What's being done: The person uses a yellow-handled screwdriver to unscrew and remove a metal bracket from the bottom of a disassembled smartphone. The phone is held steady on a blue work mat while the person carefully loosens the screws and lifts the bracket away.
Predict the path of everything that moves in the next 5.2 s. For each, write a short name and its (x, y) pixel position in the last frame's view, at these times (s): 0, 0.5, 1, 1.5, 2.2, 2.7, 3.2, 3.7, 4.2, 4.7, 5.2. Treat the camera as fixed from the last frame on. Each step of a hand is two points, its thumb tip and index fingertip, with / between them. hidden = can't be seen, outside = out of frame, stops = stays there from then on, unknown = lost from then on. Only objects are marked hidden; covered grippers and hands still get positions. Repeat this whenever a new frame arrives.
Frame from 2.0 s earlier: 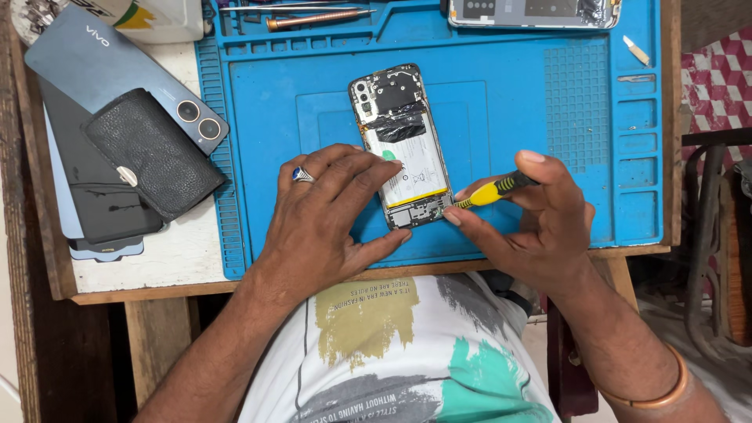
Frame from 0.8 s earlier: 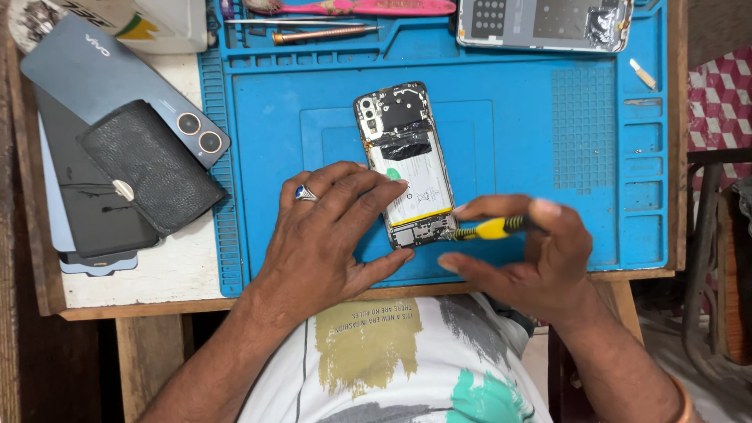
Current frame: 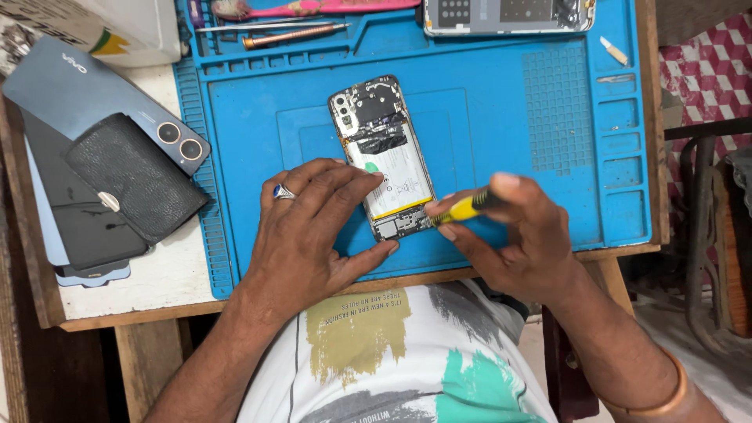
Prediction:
yellow and black screwdriver: (464, 208) (450, 209) (468, 219) (513, 198) (494, 202) (478, 204) (474, 200) (474, 198) stops
left hand: (395, 249)/(376, 182) (389, 248)/(369, 178) (398, 254)/(384, 185) (419, 253)/(406, 181) (407, 242)/(393, 170) (402, 245)/(386, 170) (400, 244)/(383, 173) stops
right hand: (444, 228)/(490, 172) (434, 231)/(473, 176) (446, 237)/(488, 185) (476, 217)/(549, 155) (467, 225)/(523, 172) (457, 228)/(505, 176) (453, 224)/(505, 168) (447, 221)/(500, 159) stops

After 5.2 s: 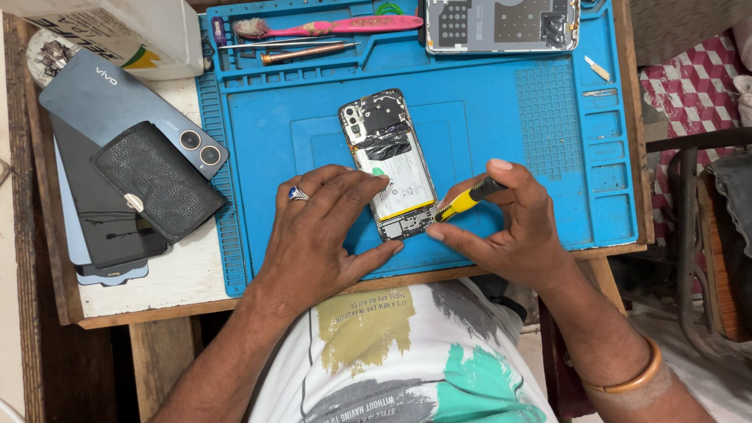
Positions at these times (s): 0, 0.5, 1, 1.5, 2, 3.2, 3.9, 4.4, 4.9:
yellow and black screwdriver: (464, 201) (462, 206) (463, 206) (464, 206) (464, 207) (477, 174) (462, 211) (457, 205) (449, 199)
left hand: (399, 251)/(381, 186) (399, 252)/(381, 187) (399, 251)/(381, 186) (400, 253)/(382, 186) (399, 252)/(381, 187) (400, 253)/(382, 188) (398, 251)/(385, 185) (393, 241)/(379, 178) (397, 234)/(377, 177)
right hand: (438, 230)/(490, 164) (446, 230)/(484, 172) (441, 228)/(486, 168) (440, 230)/(486, 175) (443, 231)/(484, 175) (453, 201)/(504, 122) (440, 225)/(474, 177) (430, 229)/(472, 173) (433, 214)/(458, 163)

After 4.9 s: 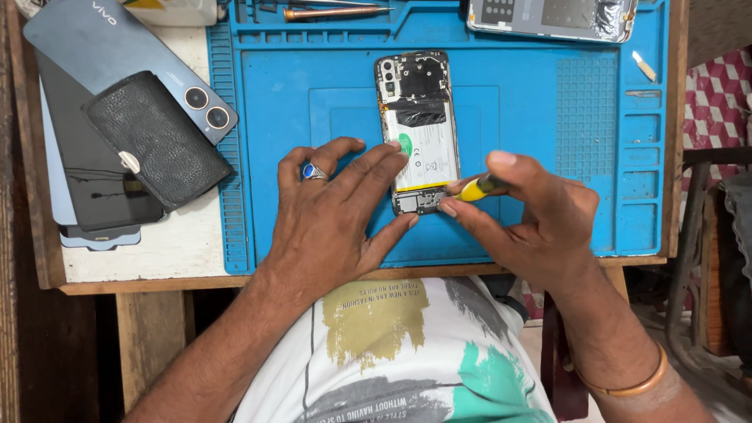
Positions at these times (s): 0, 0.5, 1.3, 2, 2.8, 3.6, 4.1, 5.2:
yellow and black screwdriver: (474, 190) (486, 182) (479, 186) (479, 180) (470, 192) (481, 189) stops
right hand: (452, 204)/(492, 152) (459, 198)/(511, 137) (460, 205)/(509, 142) (456, 204)/(514, 148) (458, 215)/(494, 172) (460, 216)/(505, 156) (459, 219)/(505, 170) (455, 218)/(505, 161)

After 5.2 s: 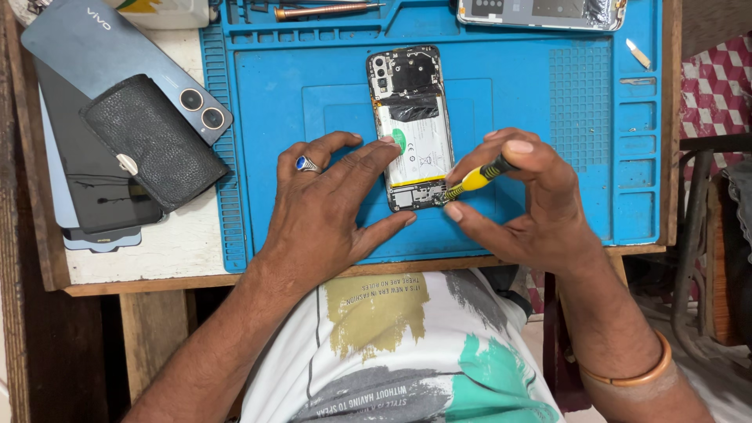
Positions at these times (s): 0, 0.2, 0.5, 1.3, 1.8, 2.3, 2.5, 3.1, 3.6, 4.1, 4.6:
yellow and black screwdriver: (476, 179) (476, 177) (475, 181) (477, 172) (505, 152) (508, 139) (486, 152) (475, 155) (476, 155) (450, 183) (465, 167)
left hand: (410, 223)/(393, 151) (410, 223)/(393, 151) (409, 223)/(392, 151) (407, 223)/(389, 151) (411, 225)/(394, 160) (388, 198)/(381, 190) (382, 189)/(372, 174) (388, 198)/(382, 176) stops
right hand: (452, 211)/(497, 149) (446, 196)/(504, 145) (442, 203)/(505, 144) (453, 203)/(507, 138) (461, 186)/(562, 101) (457, 171)/(563, 94) (450, 184)/(532, 105) (442, 189)/(512, 108) (443, 188)/(514, 111) (437, 205)/(472, 149) (436, 194)/(504, 122)

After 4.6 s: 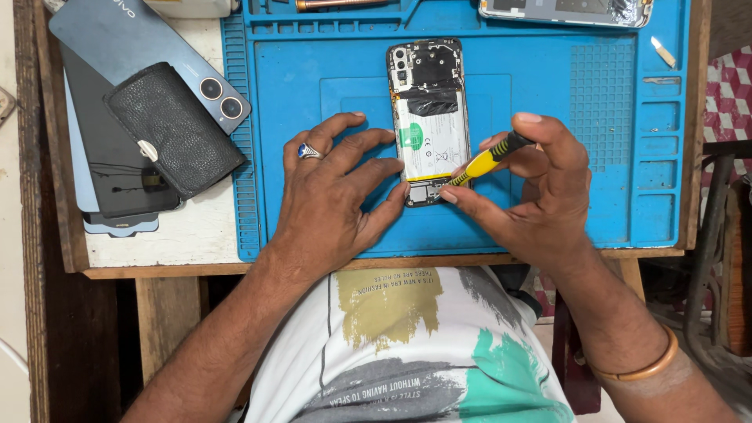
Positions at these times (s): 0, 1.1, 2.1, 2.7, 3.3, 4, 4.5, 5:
right hand: (450, 190)/(524, 118) (458, 193)/(509, 116) (449, 202)/(494, 125) (438, 206)/(499, 122) (440, 200)/(493, 133) (452, 197)/(502, 131) (450, 193)/(518, 114) (444, 188)/(523, 112)

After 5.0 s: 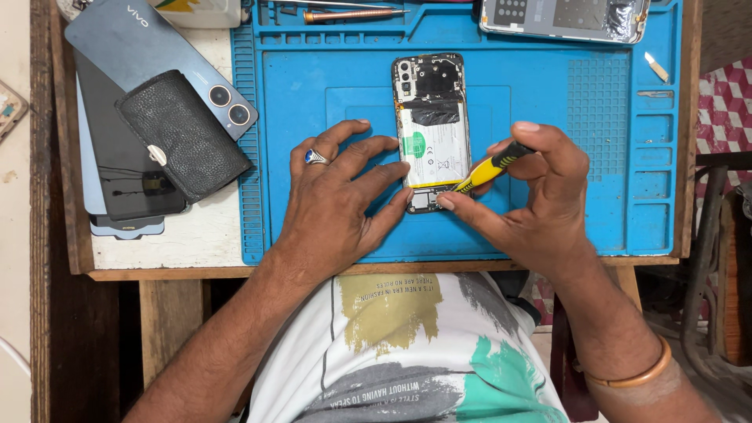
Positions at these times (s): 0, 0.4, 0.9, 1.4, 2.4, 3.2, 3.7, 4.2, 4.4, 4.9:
yellow and black screwdriver: (484, 172) (498, 159) (496, 156) (509, 149) (492, 166) (464, 185) (466, 189) (465, 183) (461, 184) (466, 180)
left hand: (406, 199)/(403, 174) (405, 198)/(402, 175) (421, 225)/(412, 205) (391, 190)/(376, 191) (414, 218)/(406, 194) (411, 220)/(404, 194) (414, 220)/(404, 196) stops
right hand: (443, 194)/(521, 123) (466, 189)/(539, 113) (464, 184)/(550, 107) (474, 175)/(559, 111) (462, 193)/(530, 125) (444, 206)/(486, 151) (450, 210)/(492, 161) (440, 205)/(496, 148) (443, 208)/(485, 153) (443, 206)/(496, 144)

